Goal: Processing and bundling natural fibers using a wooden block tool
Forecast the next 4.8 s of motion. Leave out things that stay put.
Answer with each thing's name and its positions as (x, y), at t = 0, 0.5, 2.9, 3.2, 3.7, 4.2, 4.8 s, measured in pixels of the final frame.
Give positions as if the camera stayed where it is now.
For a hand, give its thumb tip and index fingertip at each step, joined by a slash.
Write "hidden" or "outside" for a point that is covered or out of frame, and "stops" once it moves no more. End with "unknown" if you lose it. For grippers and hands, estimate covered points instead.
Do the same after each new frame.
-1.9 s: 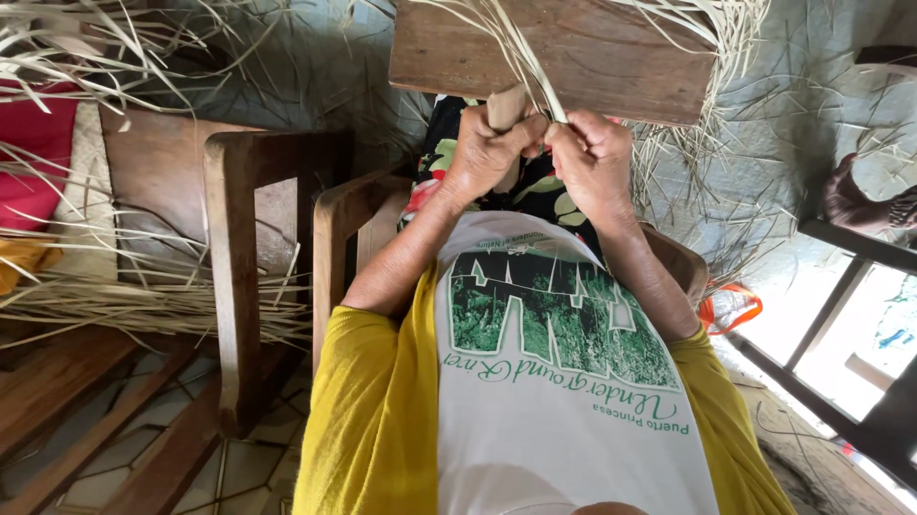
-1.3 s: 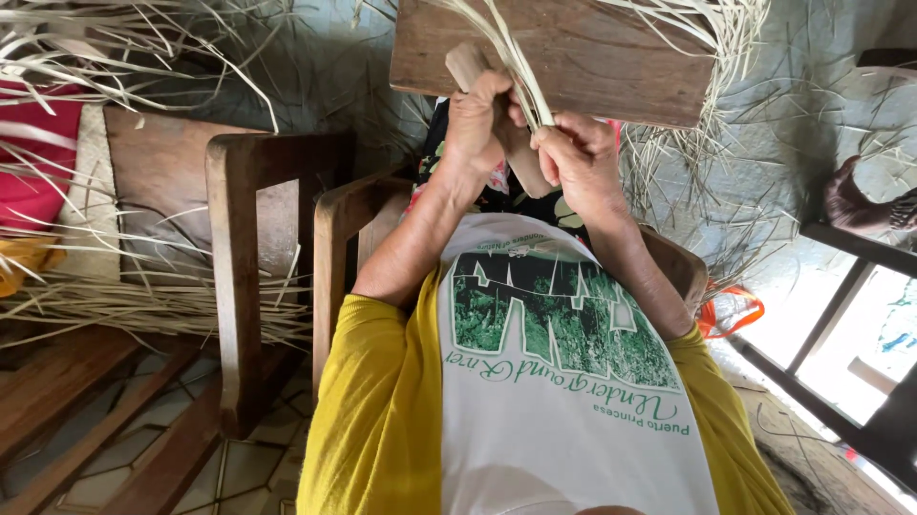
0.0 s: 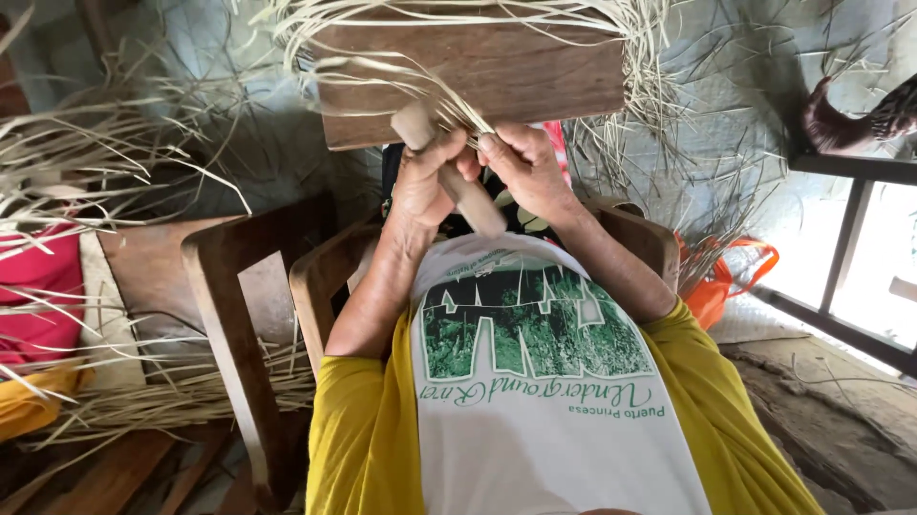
flat wooden block tool: (450, 169) (223, 121) (426, 149) (443, 155) (411, 163) (446, 165) (114, 122)
small bunch of pale fiber strips: (451, 100) (376, 112) (422, 91) (438, 95) (458, 89) (464, 99) (390, 129)
left hand: (473, 131)/(465, 141) (189, 66)/(204, 77) (451, 104)/(433, 131) (479, 125)/(465, 144) (446, 142)/(449, 151) (491, 140)/(480, 143) (108, 87)/(121, 77)
right hand: (466, 137)/(464, 163) (620, 156)/(620, 173) (644, 220)/(657, 228) (488, 147)/(489, 167) (510, 121)/(515, 136) (504, 136)/(495, 146) (622, 148)/(621, 185)

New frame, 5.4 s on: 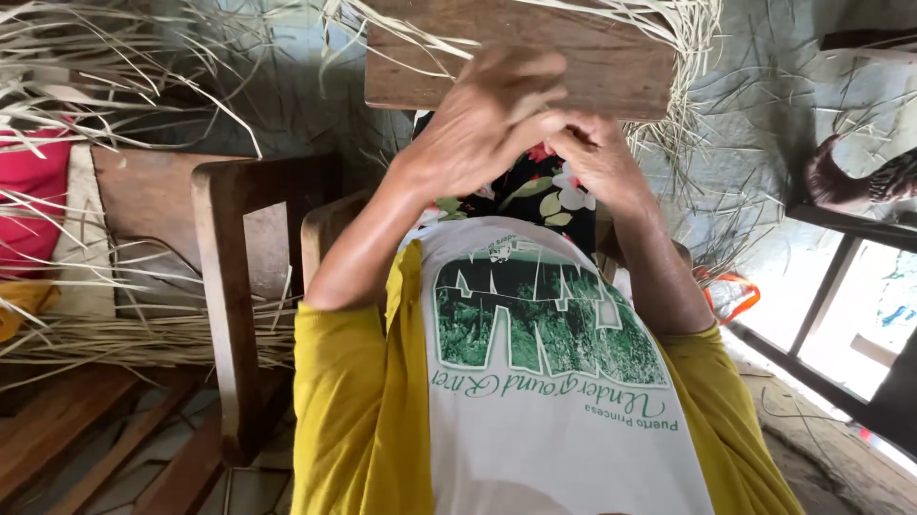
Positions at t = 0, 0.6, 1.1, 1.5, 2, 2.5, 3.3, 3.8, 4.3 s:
flat wooden block tool: (375, 61) (570, 92) (535, 66) (480, 33) (499, 87) (520, 148) (462, 75) (419, 97) (356, 129)
small bunch of pale fiber strips: (444, 46) (459, 67) (456, 84) (510, 121) (520, 95) (456, 94) (497, 143) (446, 119) (469, 120)
left hand: (554, 118)/(554, 124) (592, 90)/(549, 111) (551, 61)/(544, 50) (495, 30)/(461, 65) (455, 25)/(420, 72) (561, 111)/(530, 156) (479, 63)/(460, 88) (315, 34)/(321, 55) (385, 84)/(354, 56)
right hand: (541, 130)/(544, 149) (540, 113)/(542, 128) (540, 150)/(544, 178) (586, 210)/(586, 239) (581, 180)/(577, 193) (550, 145)/(554, 160) (570, 192)/(560, 211) (584, 206)/(592, 233) (550, 163)/(550, 178)

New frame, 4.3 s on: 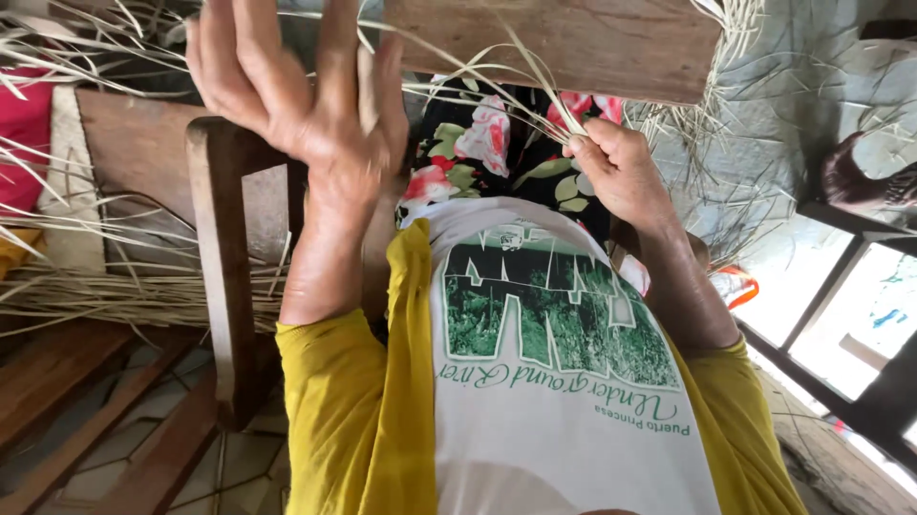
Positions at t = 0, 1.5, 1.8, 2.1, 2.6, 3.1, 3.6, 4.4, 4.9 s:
flat wooden block tool: (367, 89) (369, 8) (542, 176) (532, 121) (528, 124) (525, 126) (519, 71) (560, 171) outside
small bunch of pale fiber strips: (487, 86) (497, 82) (423, 84) (423, 97) (466, 125) (429, 81) (525, 129) (420, 100) (514, 103)
left hand: (403, 38)/(370, 2) (389, 1)/(367, 25) (572, 178)/(576, 138) (545, 88)/(545, 109) unknown
right hand: (570, 140)/(568, 156) (616, 163)/(604, 173) (578, 139)/(575, 161) (557, 141)/(553, 136) (592, 227)/(593, 248) (550, 155)/(573, 171) (557, 157)/(553, 180) (579, 153)/(591, 166) (585, 210)/(578, 229)

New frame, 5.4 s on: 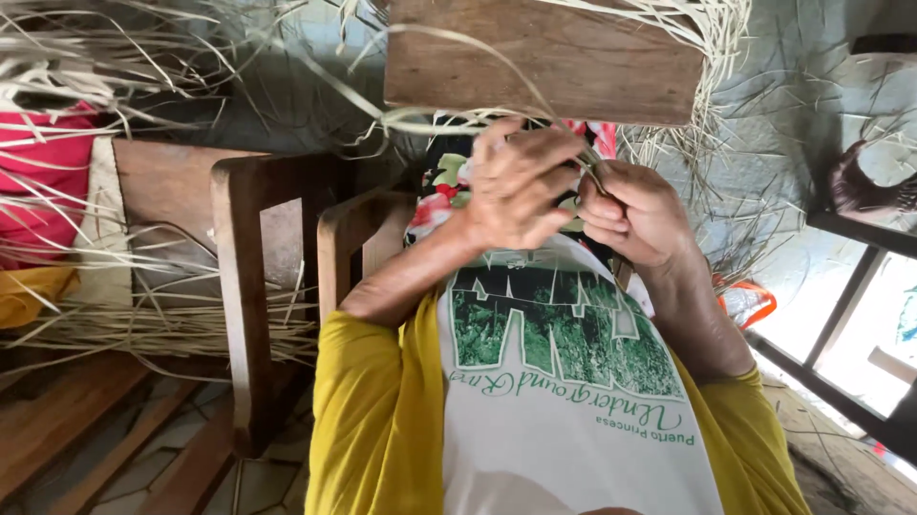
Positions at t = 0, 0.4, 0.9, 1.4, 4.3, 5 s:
flat wooden block tool: (562, 193) (587, 182) (452, 37) hidden hidden (514, 65)
small bunch of pale fiber strips: (458, 120) (458, 129) (517, 115) (482, 115) (479, 99) (533, 140)
left hand: (569, 214)/(575, 175) (619, 160)/(613, 149) (463, 11)/(471, 33) (443, 46)/(430, 63) outside/(437, 16) (528, 54)/(508, 103)
right hand: (601, 173)/(607, 198) (602, 169)/(618, 192) (570, 204)/(574, 239) (588, 218)/(601, 239) (567, 192)/(572, 217) (577, 219)/(572, 232)

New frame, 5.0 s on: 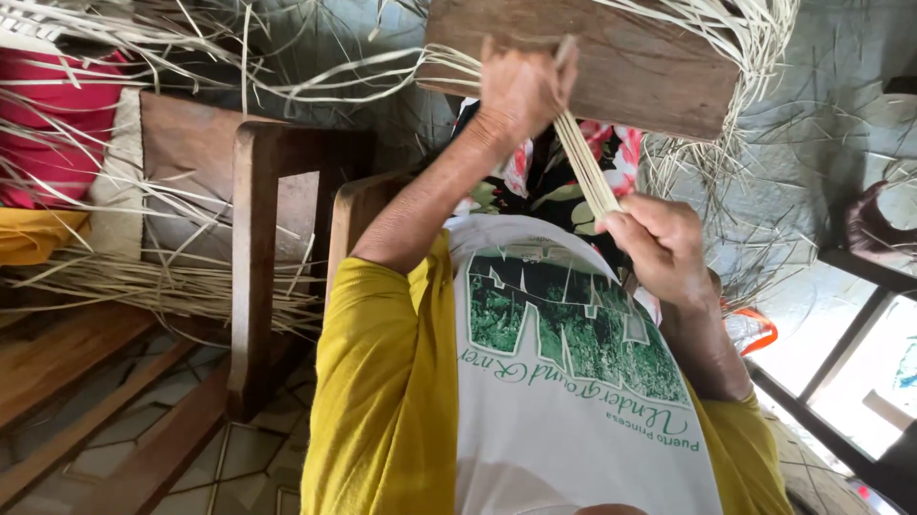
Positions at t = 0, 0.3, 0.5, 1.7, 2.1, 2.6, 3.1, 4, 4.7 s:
flat wooden block tool: (559, 63) (461, 28) (474, 17) hidden (641, 164) (576, 76) (507, 99) (612, 129) (580, 131)
small bunch of pale fiber strips: (570, 137) (556, 146) (589, 103) (568, 127) (522, 80) (601, 173) (646, 186) (479, 93) (555, 74)
left hand: (574, 52)/(548, 100) (479, 6)/(460, 33) (518, 10)/outside (595, 38)/(568, 23) (656, 153)/(630, 164) (598, 63)/(568, 109) (538, 44)/(512, 75) (629, 112)/(593, 141) unknown
right hand: (608, 219)/(600, 232) (687, 276)/(685, 255) (704, 220)/(718, 196) (602, 181)/(622, 206) (626, 179)/(624, 200) (662, 284)/(679, 258) (836, 330)/(857, 301) (598, 165)/(596, 182) (639, 160)/(630, 184)

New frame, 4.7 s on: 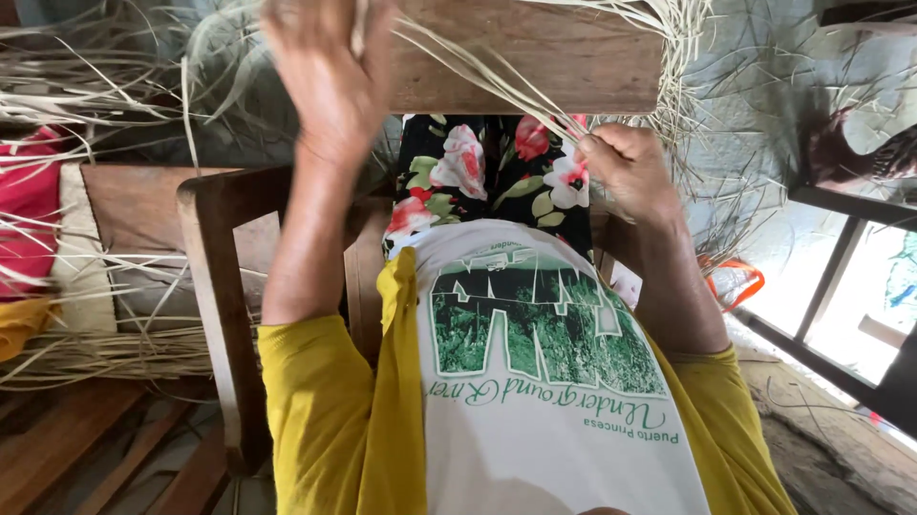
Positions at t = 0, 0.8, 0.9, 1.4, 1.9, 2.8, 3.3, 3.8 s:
flat wooden block tool: (516, 127) (478, 137) (476, 140) (344, 62) (479, 94) (519, 84) (422, 41) hidden
small bunch of pale fiber strips: (480, 74) (470, 71) (465, 72) (442, 81) (417, 65) (430, 107) (486, 133) (506, 86)
right hand: (579, 144)/(576, 169) (529, 139)/(526, 151) (529, 137)/(525, 155) (541, 154)/(534, 169) (531, 135)/(544, 156) (523, 165)/(520, 180) (575, 215)/(575, 231) (579, 170)/(588, 193)

